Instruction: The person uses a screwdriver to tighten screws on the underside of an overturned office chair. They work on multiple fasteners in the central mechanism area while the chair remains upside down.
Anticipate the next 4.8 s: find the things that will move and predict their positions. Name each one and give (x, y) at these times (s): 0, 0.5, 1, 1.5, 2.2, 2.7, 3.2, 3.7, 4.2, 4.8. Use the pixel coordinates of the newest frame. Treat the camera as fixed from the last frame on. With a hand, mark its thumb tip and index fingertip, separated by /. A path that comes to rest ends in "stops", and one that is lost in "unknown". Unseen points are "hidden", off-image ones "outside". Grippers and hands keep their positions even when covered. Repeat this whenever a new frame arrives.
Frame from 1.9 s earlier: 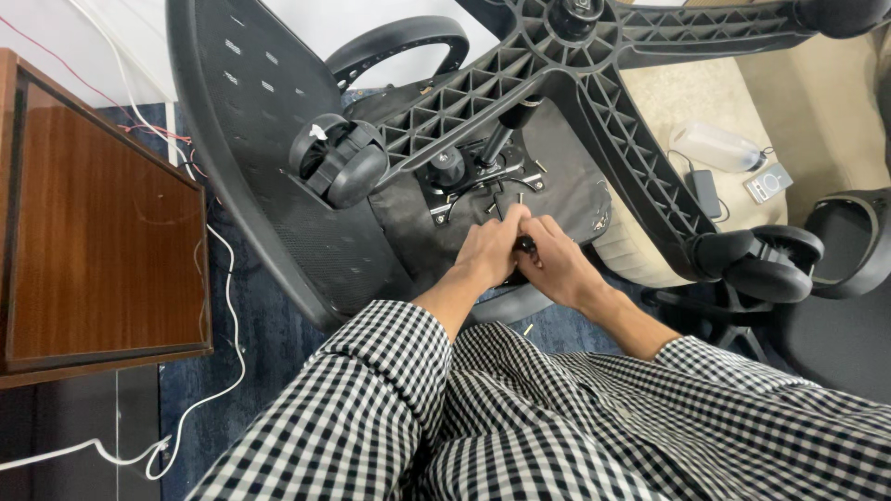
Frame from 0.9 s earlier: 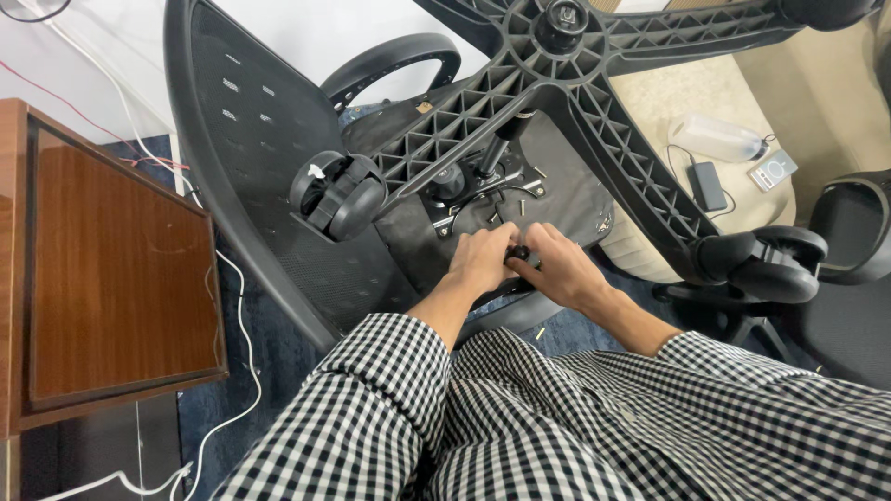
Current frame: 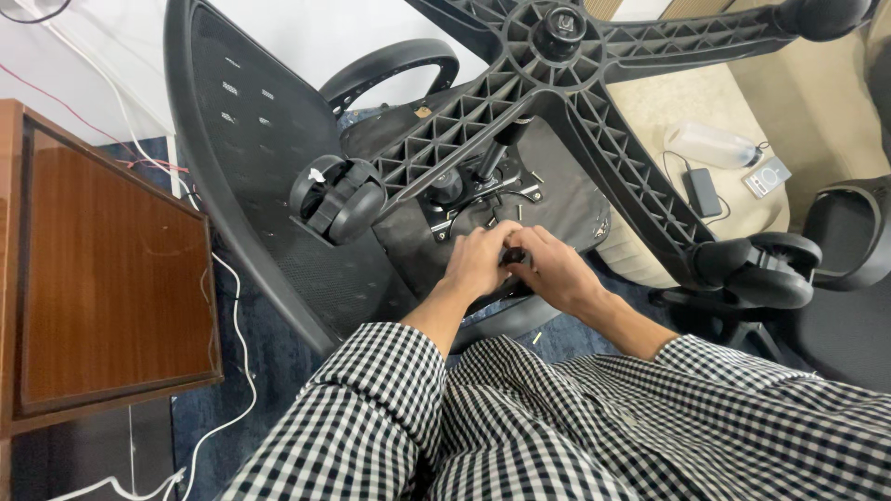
left hand: (508, 272)/(515, 239) (512, 271)/(517, 235) (511, 274)/(515, 240) (512, 268)/(519, 226) (504, 269)/(513, 201) (506, 271)/(508, 201) (504, 264)/(513, 220) (514, 268)/(507, 233) (510, 272)/(507, 246) (503, 271)/(505, 246)

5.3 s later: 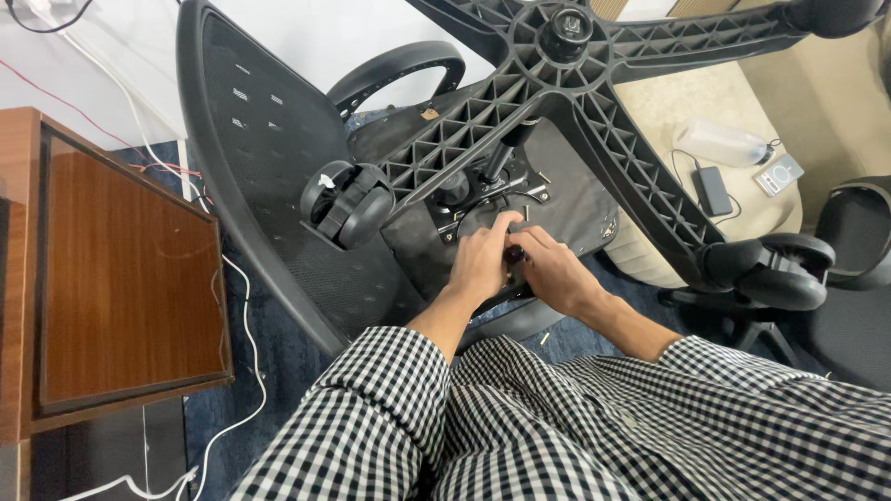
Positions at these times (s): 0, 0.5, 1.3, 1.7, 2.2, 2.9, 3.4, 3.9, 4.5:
left hand: (505, 265)/(515, 221) (508, 263)/(514, 221) (511, 275)/(515, 247) (511, 272)/(518, 241) (527, 276)/(518, 246) (520, 275)/(520, 242) (518, 275)/(521, 248) (515, 273)/(510, 251) (509, 259)/(508, 238)
right hand: (522, 266)/(510, 240) (523, 262)/(514, 236) (520, 275)/(517, 244) (515, 278)/(521, 252) (524, 274)/(520, 249) (527, 280)/(520, 245) (521, 272)/(536, 251) (523, 268)/(517, 245) (527, 257)/(526, 236)

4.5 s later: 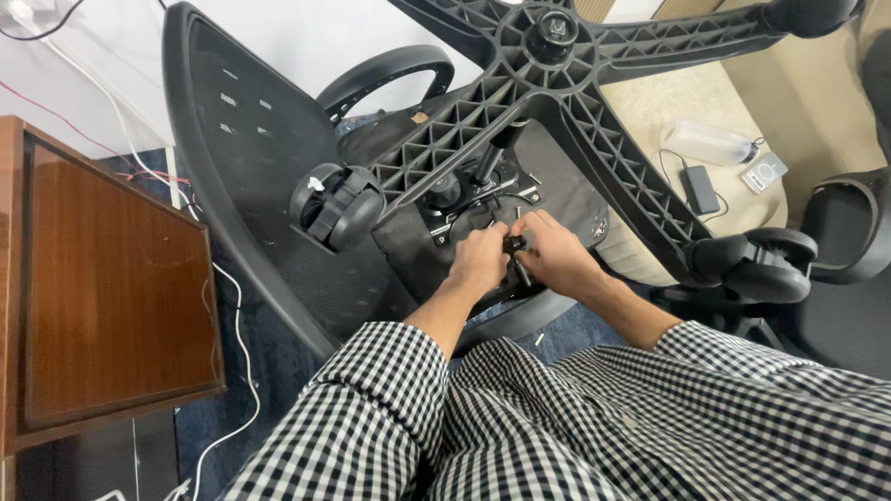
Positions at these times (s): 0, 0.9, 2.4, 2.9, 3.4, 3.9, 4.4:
left hand: (504, 258)/(503, 238) (509, 274)/(510, 227) (512, 277)/(510, 248) (505, 272)/(501, 247) (509, 275)/(508, 249) (507, 271)/(508, 244) (514, 284)/(514, 251)
right hand: (522, 255)/(520, 235) (506, 272)/(517, 248) (509, 273)/(516, 250) (508, 266)/(515, 241) (507, 270)/(514, 245) (514, 281)/(514, 247) (509, 266)/(530, 249)

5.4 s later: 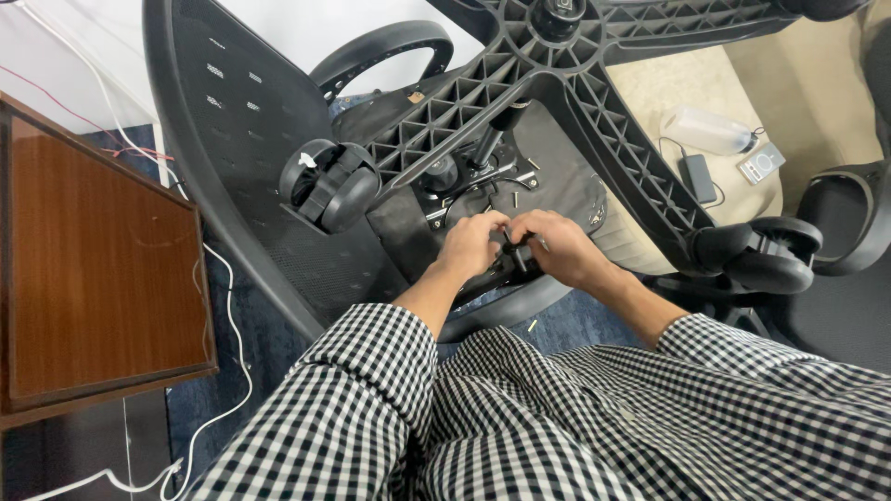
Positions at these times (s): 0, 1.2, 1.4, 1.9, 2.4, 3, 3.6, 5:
left hand: (500, 248)/(508, 221) (510, 256)/(512, 233) (515, 267)/(509, 238) (513, 268)/(514, 242) (525, 273)/(515, 245) (517, 264)/(515, 234) (519, 266)/(515, 238) (519, 266)/(516, 242)
right hand: (530, 243)/(515, 233) (516, 243)/(530, 222) (511, 262)/(509, 244) (513, 260)/(530, 237) (529, 267)/(513, 257) (514, 258)/(529, 235) (516, 250)/(528, 234) (520, 260)/(521, 234)

